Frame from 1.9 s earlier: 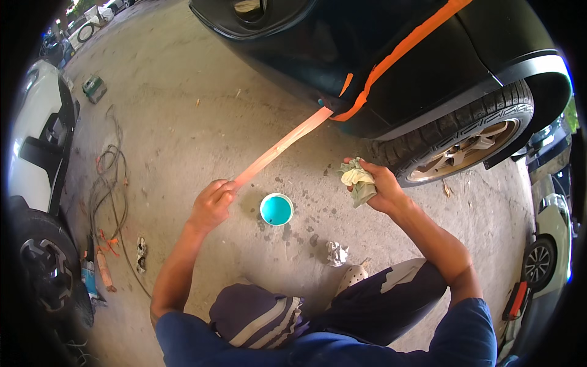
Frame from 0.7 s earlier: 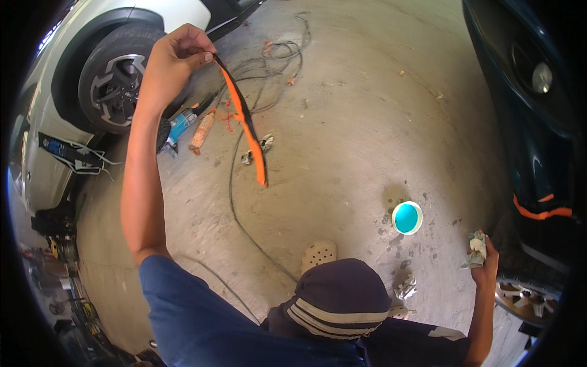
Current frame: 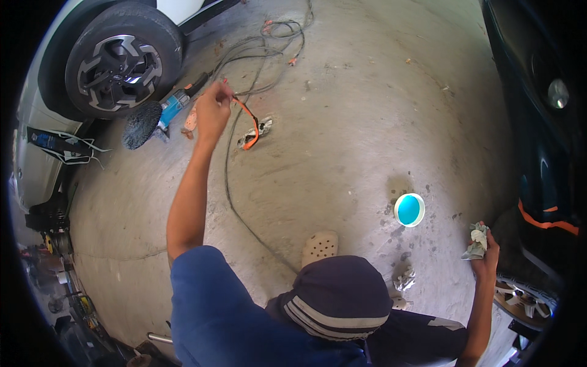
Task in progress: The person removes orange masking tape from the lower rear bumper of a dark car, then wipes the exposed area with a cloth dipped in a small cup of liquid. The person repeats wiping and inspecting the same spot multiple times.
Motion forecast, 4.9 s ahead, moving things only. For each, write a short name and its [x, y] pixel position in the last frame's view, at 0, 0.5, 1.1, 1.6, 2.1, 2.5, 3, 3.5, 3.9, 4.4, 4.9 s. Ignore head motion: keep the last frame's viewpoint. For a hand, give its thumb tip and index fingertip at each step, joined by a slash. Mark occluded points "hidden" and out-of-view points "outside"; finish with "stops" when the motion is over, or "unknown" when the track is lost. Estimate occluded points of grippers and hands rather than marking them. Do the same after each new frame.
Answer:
long orange masking tape strip: [254, 121] [269, 125] stops
crumpled pale cloth: [476, 241] [468, 279] [485, 290] [488, 295] [488, 296] [487, 294] [486, 293] [489, 296] [489, 296] [489, 296] [484, 290]
left hand: [227, 99]/[227, 93] [344, 125]/[352, 119] [544, 180]/[559, 186] [543, 178]/[559, 194] [545, 178]/[559, 195] [541, 178]/[553, 195] [542, 178]/[554, 195] [539, 181]/[553, 197] [538, 177]/[554, 197] [497, 171]/[519, 187] [271, 107]/[270, 102]
right hand: [489, 228]/[481, 223] [483, 264]/[472, 255] [501, 276]/[490, 263] [503, 282]/[495, 269] [502, 283]/[495, 269] [502, 281]/[495, 267] [502, 279]/[495, 265] [505, 282]/[498, 268] [504, 283]/[498, 269] [505, 283]/[498, 267] [502, 273]/[496, 260]

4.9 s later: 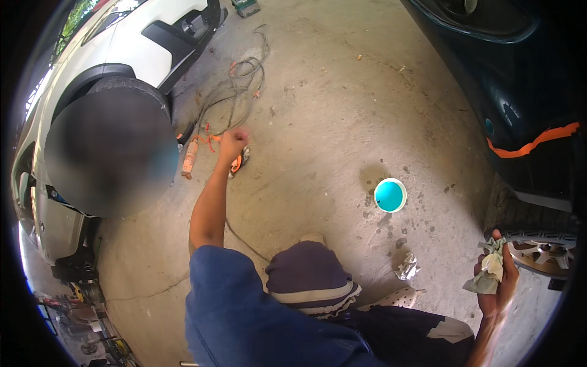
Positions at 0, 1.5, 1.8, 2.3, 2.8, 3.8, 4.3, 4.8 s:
long orange masking tape strip: [537, 140] [537, 140] [537, 140] [537, 140] [568, 158] stops
crumpled pale cloth: [489, 268] [422, 193] [426, 223] [423, 225] [422, 224] [418, 218] stops
left hand: [245, 141]/[244, 137] [422, 206]/[433, 193] [422, 239]/[437, 228] [419, 239]/[432, 230] [420, 238]/[429, 231] [416, 232]/[416, 229] [416, 231]/[417, 229] [413, 229]/[413, 226]
right hand: [506, 243]/[495, 230] [502, 205]/[525, 186] unknown

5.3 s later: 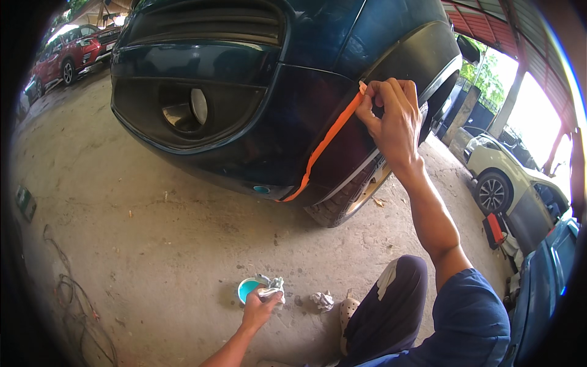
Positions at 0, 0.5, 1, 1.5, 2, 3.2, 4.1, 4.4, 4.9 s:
long orange masking tape strip: [325, 141] [325, 143] [329, 138] [333, 133] [333, 131] [322, 163] [319, 197] [322, 209] [315, 232]
crumpled pale cloth: [271, 289] [269, 290] [267, 291] [265, 291] [265, 292] [260, 294] stops
left hand: [281, 293]/[278, 293] [278, 294]/[276, 292] [276, 295]/[273, 293] [274, 295]/[272, 293] [273, 296]/[270, 292] [269, 299]/[265, 296] stops
right hand: [367, 96]/[373, 95] [364, 110]/[369, 107] [361, 124]/[365, 118] [356, 148]/[359, 139] [352, 180]/[353, 170] [363, 227]/[358, 222] [367, 257]/[364, 258] [375, 269]/[372, 269] [347, 305]/[349, 301]

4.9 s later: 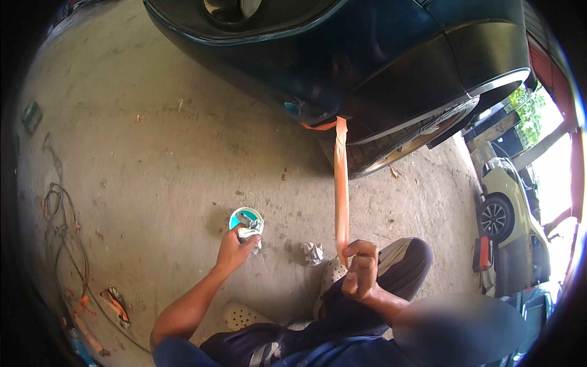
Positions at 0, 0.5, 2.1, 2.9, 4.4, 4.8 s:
long orange masking tape strip: [341, 174] [310, 189] [103, 298] [126, 291] stops
crumpled pale cloth: [249, 229] [239, 228] [210, 274] [281, 224] [328, 146] [318, 155]
left hand: [258, 238]/[253, 233] [246, 234]/[242, 229] [217, 275]/[216, 273] [267, 225]/[266, 217] [316, 148]/[308, 119] [311, 161]/[308, 150]
right hand: [346, 269]/[349, 265] [296, 277]/[298, 272] [110, 285]/[111, 280] [293, 222]/[280, 213] [341, 151]/[322, 145] [337, 145]/[324, 135]

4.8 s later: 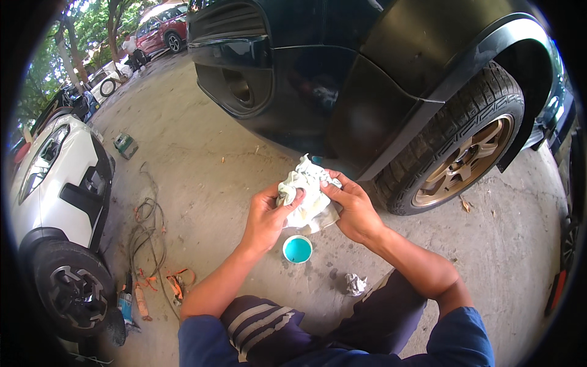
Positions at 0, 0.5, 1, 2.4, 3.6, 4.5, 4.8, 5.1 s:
crumpled pale cloth: [308, 192] [306, 188] [305, 208] [278, 245] [277, 96] [327, 43] [331, 42] [335, 44]
left hand: [299, 196]/[302, 188] [290, 191]/[306, 195] [301, 215]/[304, 195] [285, 238]/[286, 237] [279, 108]/[282, 81] [323, 54]/[340, 41] [331, 53]/[345, 43] [330, 55]/[346, 46]
right hand: [323, 183]/[317, 176] [305, 205]/[304, 175] [311, 206]/[301, 203] [318, 230]/[313, 223] [318, 241]/[310, 229] stops

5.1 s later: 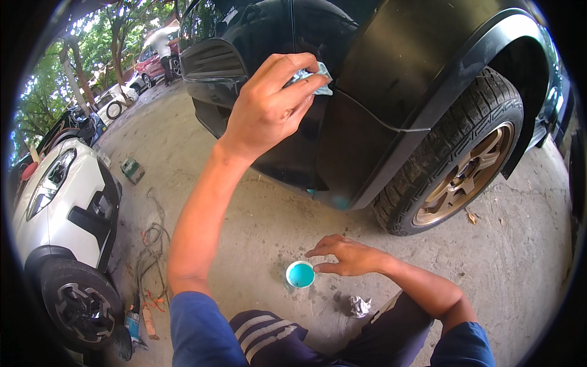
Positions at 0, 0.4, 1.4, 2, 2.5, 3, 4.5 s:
crumpled pale cloth: [313, 79] [314, 78] [316, 70] [245, 55] [304, 215] [311, 220] [309, 90]
left hand: [309, 91]/[323, 80] [311, 89]/[326, 80] [312, 81]/[334, 71] [246, 43]/[236, 28] [298, 204]/[301, 196] [293, 222]/[302, 217] [312, 95]/[324, 77]
right hand: [316, 271]/[308, 255] [315, 269]/[306, 252] [312, 268]/[305, 251] [314, 266]/[306, 249] [309, 230]/[300, 206] [323, 208]/[313, 197] [322, 230]/[314, 223]

